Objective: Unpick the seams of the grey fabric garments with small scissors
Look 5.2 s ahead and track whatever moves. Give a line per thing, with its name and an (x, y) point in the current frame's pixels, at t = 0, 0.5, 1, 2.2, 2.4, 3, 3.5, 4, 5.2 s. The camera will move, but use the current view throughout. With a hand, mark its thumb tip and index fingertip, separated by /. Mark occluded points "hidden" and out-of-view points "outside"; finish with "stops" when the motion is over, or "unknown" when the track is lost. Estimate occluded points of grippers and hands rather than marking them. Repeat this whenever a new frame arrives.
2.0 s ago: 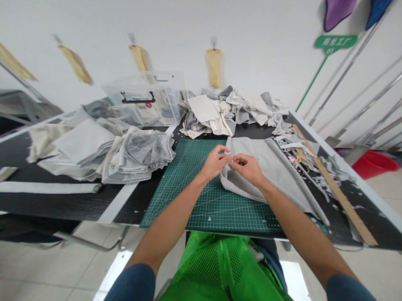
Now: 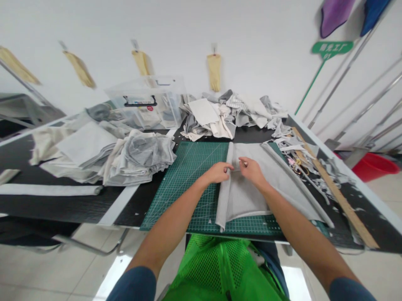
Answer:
grey fabric garment piece: (259, 189) (256, 197) (252, 198) (249, 203) stops
small scissors: (243, 162) (238, 170) (241, 160) (246, 162) hidden hidden hidden hidden hidden
left hand: (226, 178)/(234, 172) (231, 169)/(225, 165) (226, 168)/(231, 160) (236, 166)/(232, 164) (235, 161)/(231, 162) (241, 168)/(232, 163) (231, 155)/(229, 164) (241, 168)/(233, 160) (229, 155)/(227, 164)
right hand: (239, 164)/(236, 161) (236, 176)/(234, 179) (238, 161)/(235, 156) (237, 164)/(234, 159) (237, 165)/(234, 160) (236, 159)/(241, 168) (235, 163)/(234, 161) (238, 158)/(242, 169) (236, 161)/(236, 164)

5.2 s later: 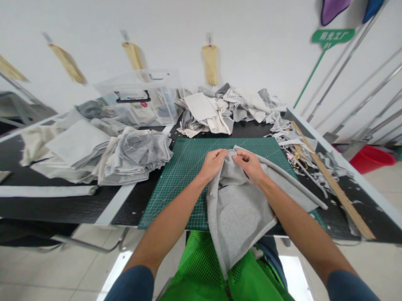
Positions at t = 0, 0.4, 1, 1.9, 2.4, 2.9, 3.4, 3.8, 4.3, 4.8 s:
grey fabric garment piece: (247, 201) (248, 199) (246, 198) (241, 205) stops
small scissors: hidden (253, 153) (249, 154) (243, 156) stops
left hand: (227, 151)/(225, 161) (219, 151)/(221, 151) (230, 160)/(237, 160) (228, 157)/(228, 158) (235, 159)/(230, 155) (233, 156)/(225, 160) (230, 155)/(230, 160) (226, 157)/(222, 163) (225, 161)/(228, 155) (232, 154)/(229, 155)
right hand: (234, 157)/(234, 160) (245, 152)/(243, 151) (249, 157)/(247, 153) (233, 160)/(235, 152) (233, 156)/(233, 160) (229, 159)/(233, 158) (231, 159)/(236, 159) (232, 158)/(233, 159) (231, 158)/(230, 160) (230, 159)/(234, 158)

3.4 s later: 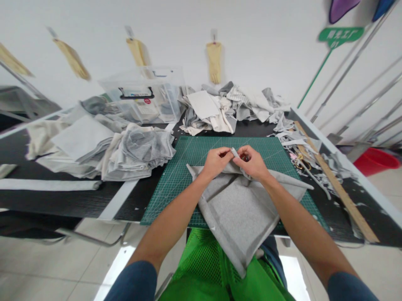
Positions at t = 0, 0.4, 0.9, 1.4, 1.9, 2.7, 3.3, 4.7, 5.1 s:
left hand: (234, 154)/(233, 159) (229, 156)/(225, 162) (228, 159)/(231, 153) (235, 152)/(233, 153) (238, 155)/(235, 152) (234, 151)/(233, 154) (231, 151)/(228, 152) stops
right hand: (234, 158)/(239, 157) (235, 157)/(236, 158) (234, 156)/(233, 159) (233, 158)/(238, 157) (239, 154)/(234, 156) (245, 150)/(244, 141) (237, 159)/(232, 149) stops

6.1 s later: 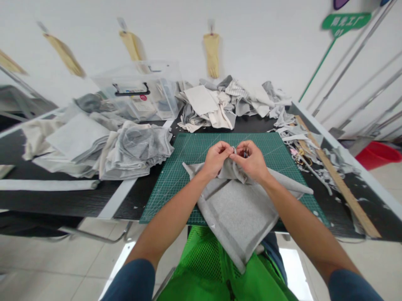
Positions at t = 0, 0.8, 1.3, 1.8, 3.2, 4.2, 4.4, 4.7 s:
grey fabric garment piece: (239, 204) (239, 204) (234, 201) (233, 201) (216, 187) (218, 182) (218, 183) (219, 186)
small scissors: (244, 153) (250, 149) (244, 154) (252, 150) (238, 161) (253, 145) (251, 149) (245, 151)
left hand: (235, 149)/(230, 152) (237, 154)/(231, 151) (214, 150)/(220, 149) (237, 174)/(235, 172) (220, 152)/(225, 152) (222, 147)/(224, 149) (227, 154)/(227, 157) (232, 161)/(235, 151)
right hand: (230, 155)/(238, 150) (238, 149)/(241, 146) (235, 156)/(235, 156) (245, 153)/(243, 151) (233, 166)/(232, 159) (249, 152)/(247, 138) (243, 153)/(240, 143) (239, 153)/(236, 154)

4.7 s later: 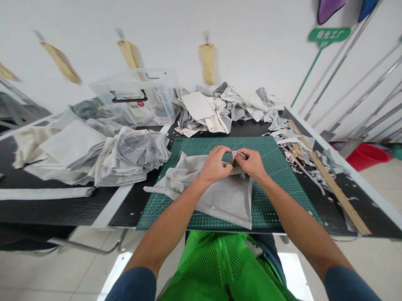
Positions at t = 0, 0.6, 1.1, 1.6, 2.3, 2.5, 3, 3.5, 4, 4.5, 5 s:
grey fabric garment piece: (217, 189) (216, 190) (215, 190) (215, 190) (216, 189) (216, 189) (216, 190) (216, 189) (214, 188) (219, 176) (219, 173)
small scissors: (241, 155) (242, 156) (245, 155) (244, 155) (246, 155) (246, 155) (245, 155) (266, 145) (259, 149) (250, 151) (236, 167)
left hand: (229, 164)/(231, 155) (225, 157)/(224, 150) (232, 154)/(223, 153) (230, 150)/(228, 160) (228, 153)/(226, 160) (228, 153)/(226, 162) (230, 154)/(228, 164) (228, 168)/(229, 163) (212, 160)/(217, 160) (218, 163)/(224, 159) (227, 171)/(226, 174)
right hand: (235, 156)/(233, 157) (234, 157)/(240, 165) (234, 157)/(237, 163) (233, 156)/(233, 156) (234, 157)/(235, 159) (234, 157)/(235, 159) (235, 155)/(236, 160) (259, 138)/(258, 143) (248, 146)/(247, 157) (250, 155)/(248, 154) (231, 174)/(232, 171)

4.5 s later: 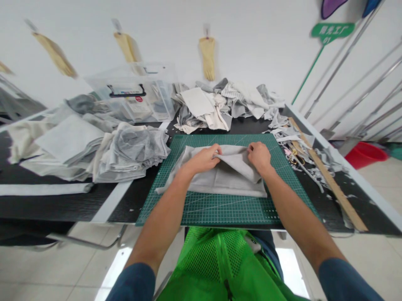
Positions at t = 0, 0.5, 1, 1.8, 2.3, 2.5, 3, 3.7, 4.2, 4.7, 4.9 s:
grey fabric garment piece: (219, 174) (219, 171) (222, 177) (228, 179) (226, 184) (237, 201) (236, 205) (236, 213) stops
small scissors: (251, 149) (236, 164) (241, 170) (238, 165) (236, 162) (236, 161) (235, 157) (234, 151) (245, 150) stops
left hand: (218, 161)/(224, 156) (227, 169)/(226, 172) (203, 176)/(205, 175) (217, 166)/(226, 162) (212, 160)/(208, 151) (208, 166)/(209, 158) (218, 159)/(220, 152) (229, 154)/(221, 155) (219, 146)/(221, 147) (219, 154)/(225, 156) (222, 154)/(227, 153)
right hand: (250, 152)/(248, 152) (232, 172)/(232, 168) (234, 174)/(234, 177) (242, 172)/(244, 173) (234, 162)/(234, 164) (238, 169)/(245, 173) (239, 176)/(248, 183) (228, 153)/(229, 148) (236, 152)/(236, 148) (232, 151)/(236, 150) (231, 153)/(236, 153)

